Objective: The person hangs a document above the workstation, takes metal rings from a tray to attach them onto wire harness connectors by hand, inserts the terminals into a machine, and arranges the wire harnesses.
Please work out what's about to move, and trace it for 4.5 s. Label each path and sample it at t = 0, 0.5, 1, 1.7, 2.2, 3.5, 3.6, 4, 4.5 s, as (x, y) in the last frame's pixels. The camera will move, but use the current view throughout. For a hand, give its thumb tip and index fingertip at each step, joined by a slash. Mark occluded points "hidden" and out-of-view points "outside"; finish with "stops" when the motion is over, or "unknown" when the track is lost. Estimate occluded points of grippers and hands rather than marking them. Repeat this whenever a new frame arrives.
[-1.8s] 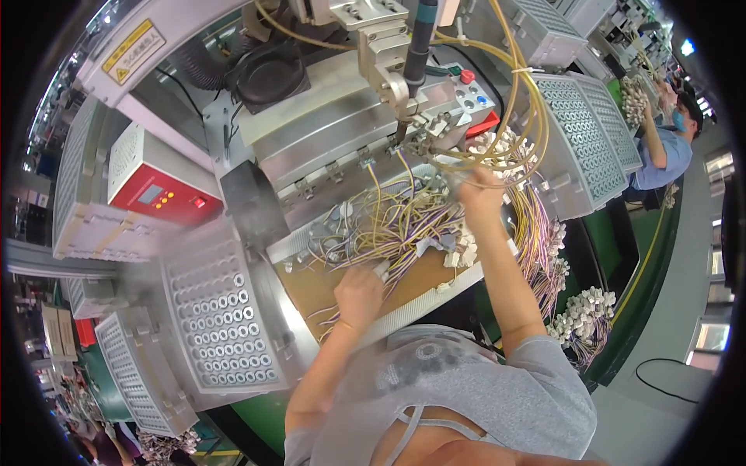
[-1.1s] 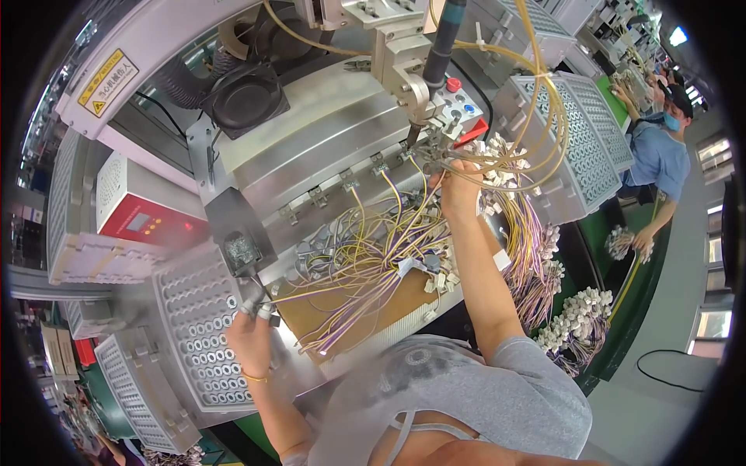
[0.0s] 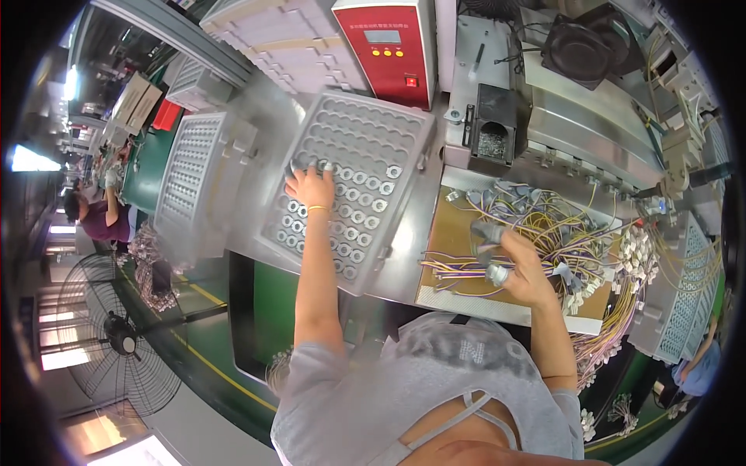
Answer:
yellow and purple wire harness: (484, 247) (496, 228) (509, 244) (506, 240) (536, 203) (544, 175) stops
metal ring: (312, 170) (453, 225) (480, 241) (472, 233) hidden hidden hidden hidden hidden
metal ring: hidden hidden hidden hidden hidden (375, 170) (400, 173) (483, 235) (491, 235)
left hand: (319, 169)/(305, 162) (450, 228)/(450, 203) (473, 253)/(478, 220) (467, 229)/(477, 217) (481, 264)/(492, 252) (389, 171)/(378, 162) (407, 182)/(404, 166) (478, 245)/(482, 217) (485, 238)/(493, 219)
right hand: (489, 270)/(483, 233) (492, 236)/(491, 237) (497, 247)/(501, 252) (487, 247)/(486, 237) (547, 185)/(546, 193) (499, 236)/(504, 238) (496, 235)/(497, 234) (501, 240)/(504, 244) (502, 246)/(503, 241)

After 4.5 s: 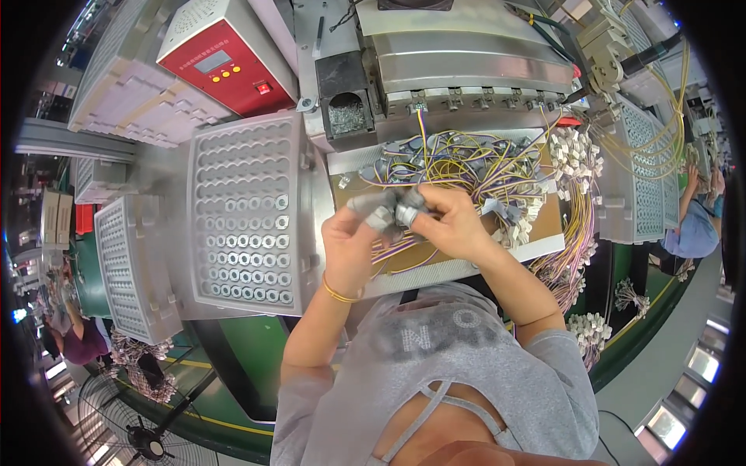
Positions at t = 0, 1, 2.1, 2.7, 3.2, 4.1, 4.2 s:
yellow and purple wire harness: (399, 214) (452, 144) (459, 125) stops
yellow and purple wire harness: hidden hidden (385, 195) (401, 208) (403, 207) (485, 135) (483, 136)
metal ring: hidden hidden (330, 203) (391, 210) (396, 205) hidden hidden
left hand: (386, 217)/(388, 194) (361, 232)/(370, 222) (314, 206)/(317, 182) (389, 225)/(384, 193) (387, 212)/(391, 194) (385, 245)/(401, 236) (375, 241)/(389, 231)
right hand: (408, 217)/(408, 211) (465, 114)/(461, 121) (398, 202)/(402, 202) (411, 211)/(415, 211) (412, 217)/(415, 212) (493, 114)/(486, 115) (494, 113)/(485, 116)

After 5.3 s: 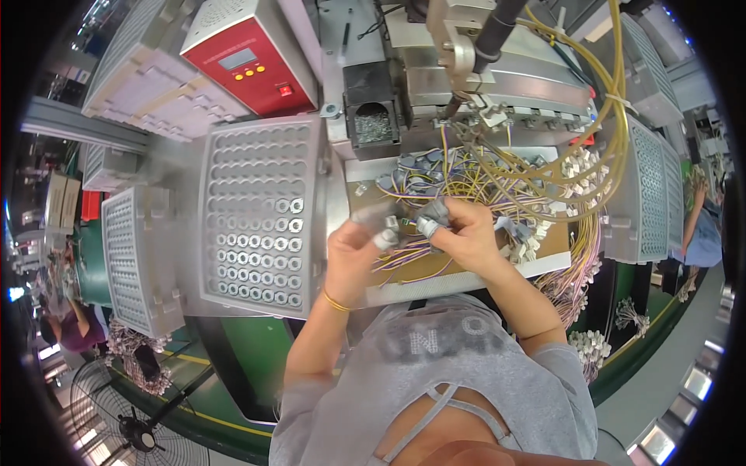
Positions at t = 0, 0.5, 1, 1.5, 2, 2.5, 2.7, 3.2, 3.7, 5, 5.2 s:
yellow and purple wire harness: (415, 223) (433, 236) (442, 228) (540, 165) hidden hidden hidden hidden hidden hidden hidden
yellow and purple wire harness: hidden hidden hidden hidden hidden (421, 232) (419, 223) (421, 225) (437, 230) (548, 169) (548, 167)
metal ring: (392, 223) (419, 235) (429, 223) hidden hidden hidden hidden hidden hidden hidden hidden
metal ring: hidden hidden hidden hidden hidden (259, 208) (266, 204) (410, 225) (425, 233) hidden hidden
left hand: (387, 231)/(383, 206) (416, 245)/(416, 217) (425, 223)/(434, 202) (429, 255)/(442, 241) (364, 237)/(373, 222) (274, 207)/(260, 203) (278, 207)/(265, 198) (405, 237)/(403, 209) (421, 249)/(421, 215) (432, 253)/(441, 243) (422, 255)/(432, 245)
right hand: (423, 228)/(428, 227) (437, 238)/(446, 235) (443, 227)/(437, 217) (541, 145)/(540, 150) (529, 168)/(529, 171) (431, 243)/(426, 230) (427, 231)/(423, 221) (429, 228)/(432, 230) (441, 238)/(459, 235) (559, 147)/(555, 147) (558, 144)/(553, 141)

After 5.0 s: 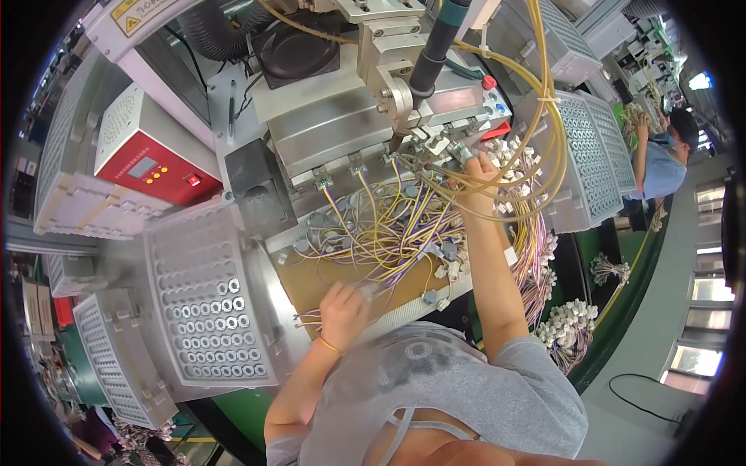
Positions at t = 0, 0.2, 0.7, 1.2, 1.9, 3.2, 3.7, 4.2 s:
yellow and purple wire harness: hidden hidden hidden (340, 302) (347, 287) (364, 286) (353, 282) (374, 271)
metal ring: hidden hidden hidden hidden (217, 289) (355, 290) (347, 280) hidden
left hand: (365, 296)/(370, 286) (354, 303)/(361, 291) (293, 313)/(293, 298) (299, 306)/(291, 288) (226, 286)/(212, 282) (354, 297)/(348, 273) (347, 286)/(348, 262) (387, 275)/(386, 262)
right hand: (466, 153)/(461, 154) (463, 151)/(457, 149) (453, 194)/(447, 190) (357, 305)/(345, 297) (352, 289)/(343, 286) (371, 292)/(384, 286) (357, 285)/(351, 279) (374, 317)/(371, 296)

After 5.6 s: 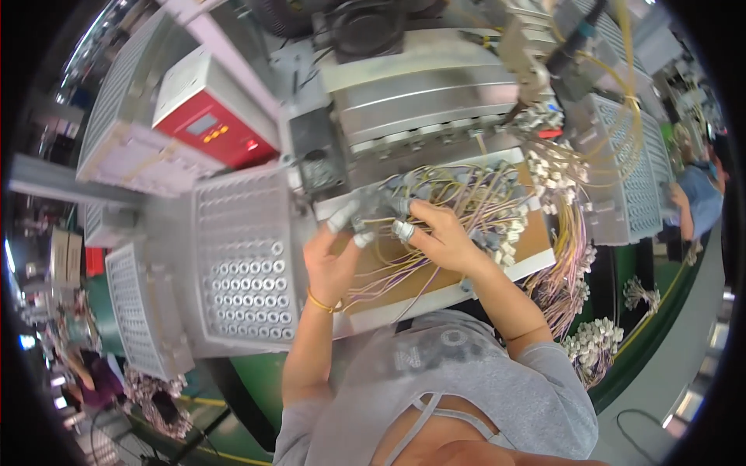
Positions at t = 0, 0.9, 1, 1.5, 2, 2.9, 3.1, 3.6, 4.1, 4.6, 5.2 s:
yellow and purple wire harness: (385, 221) (359, 235) (359, 217) (396, 190) (386, 177) stops
yellow and purple wire harness: hidden hidden hidden hidden hidden (369, 244) (361, 252) (364, 264) (361, 263) (429, 184) (422, 179)
metal ring: hidden hidden hidden hidden hidden (272, 242) (338, 256) (361, 266) (359, 259) hidden hidden
left hand: (367, 233)/(353, 201) (358, 249)/(352, 224) (357, 250)/(349, 226) (332, 284)/(333, 272) (340, 280)/(337, 267) (280, 247)/(271, 239) (329, 258)/(325, 237) (363, 277)/(348, 246) (354, 260)/(355, 241) (396, 275)/(405, 262) (345, 283)/(350, 270)
right hand: (409, 229)/(400, 213) (375, 236)/(373, 231) (382, 224)/(378, 220) (399, 170)/(394, 173) (402, 164)/(406, 176) (375, 248)/(380, 246) (374, 255)/(374, 249) (377, 265)/(382, 260) (379, 260)/(381, 257) (436, 160)/(431, 164) (426, 155)/(419, 160)

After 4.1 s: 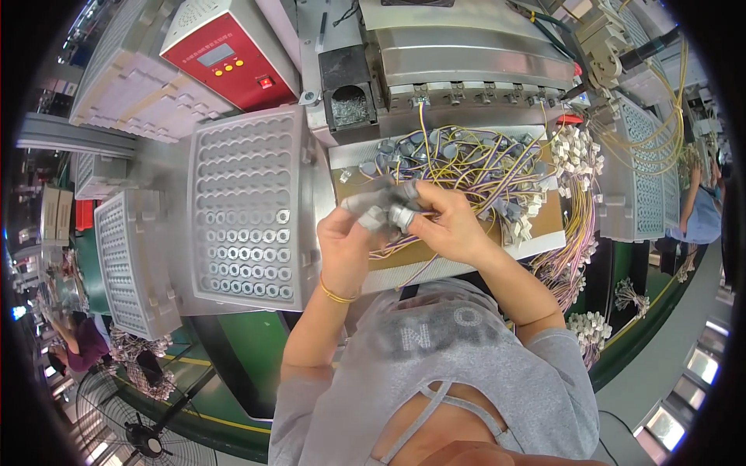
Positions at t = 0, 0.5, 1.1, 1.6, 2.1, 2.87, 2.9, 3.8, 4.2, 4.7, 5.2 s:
yellow and purple wire harness: (392, 214) (465, 143) (459, 136) (460, 121) stops
yellow and purple wire harness: hidden hidden hidden (371, 214) (341, 227) (376, 206) (376, 206) (396, 210) (402, 218) (406, 207) (494, 148)
metal ring: hidden hidden hidden hidden hidden (200, 223) (200, 223) (385, 211) (391, 223) (399, 206) hidden
left hand: (379, 211)/(382, 191) (413, 236)/(424, 222) (360, 239)/(367, 225) (345, 228)/(343, 208) (320, 236)/(319, 216) (203, 222)/(190, 223) (200, 223)/(189, 224) (383, 229)/(376, 192) (391, 232)/(385, 199) (389, 208)/(396, 191) (435, 255)/(437, 235)
right hand: (407, 214)/(409, 212) (473, 120)/(468, 124) (464, 114)/(455, 118) (396, 208)/(392, 200) (358, 239)/(362, 229) (379, 221)/(376, 211) (380, 220)/(377, 210) (404, 209)/(405, 207) (409, 219)/(416, 215) (412, 214)/(408, 201) (504, 126)/(502, 133)

